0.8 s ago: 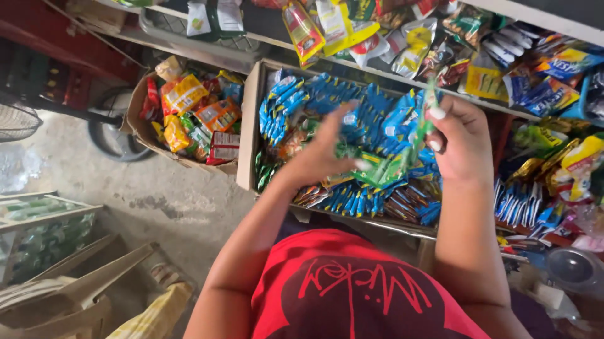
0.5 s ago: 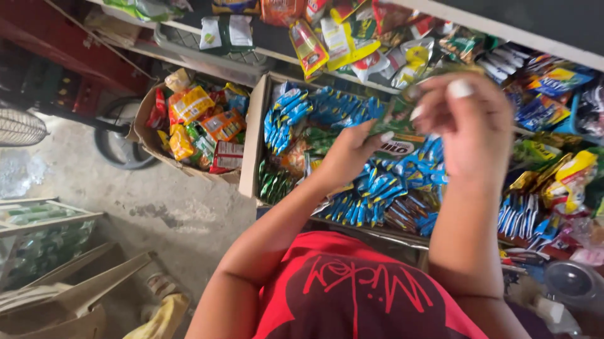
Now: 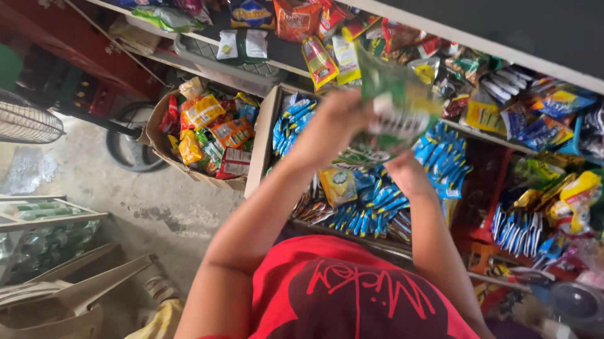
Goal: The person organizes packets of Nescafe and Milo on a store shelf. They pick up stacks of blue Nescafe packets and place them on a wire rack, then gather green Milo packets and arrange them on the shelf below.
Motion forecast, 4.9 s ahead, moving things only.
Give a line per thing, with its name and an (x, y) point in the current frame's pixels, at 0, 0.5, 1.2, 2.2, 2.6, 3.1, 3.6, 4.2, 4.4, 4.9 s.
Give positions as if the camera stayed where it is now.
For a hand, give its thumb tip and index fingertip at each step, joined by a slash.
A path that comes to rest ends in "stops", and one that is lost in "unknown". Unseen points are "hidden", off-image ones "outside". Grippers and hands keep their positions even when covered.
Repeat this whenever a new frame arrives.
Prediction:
strip of green Milo packets: (389, 118) (381, 74) (348, 103) (365, 158) (391, 128) (401, 122) (390, 108) (382, 102) (383, 100) (399, 98)
left hand: (380, 109)/(393, 101) outside outside (347, 135)/(361, 117) (364, 117)/(374, 101) (387, 100)/(390, 91) (384, 105)/(374, 93) (373, 100)/(365, 78) (373, 98)/(362, 76) (379, 106)/(375, 85)
right hand: (383, 156)/(382, 132) (342, 174)/(339, 138) (384, 133)/(367, 123) (378, 153)/(380, 133) (411, 115)/(413, 101) (439, 100)/(437, 93) (462, 88)/(465, 67) (397, 119)/(396, 106) (399, 116)/(398, 106) (415, 113)/(410, 114)

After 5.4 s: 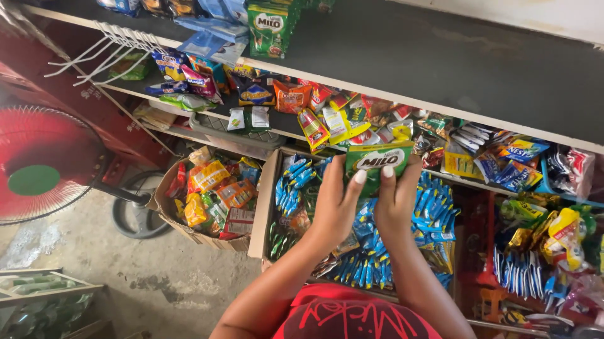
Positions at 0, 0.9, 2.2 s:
strip of green Milo packets: (377, 168) (365, 179) (379, 166)
left hand: (362, 173)/(356, 157) (351, 157)/(343, 147) (345, 184)/(338, 179)
right hand: (388, 167)/(399, 152) (390, 167)/(385, 163) (407, 156)/(400, 153)

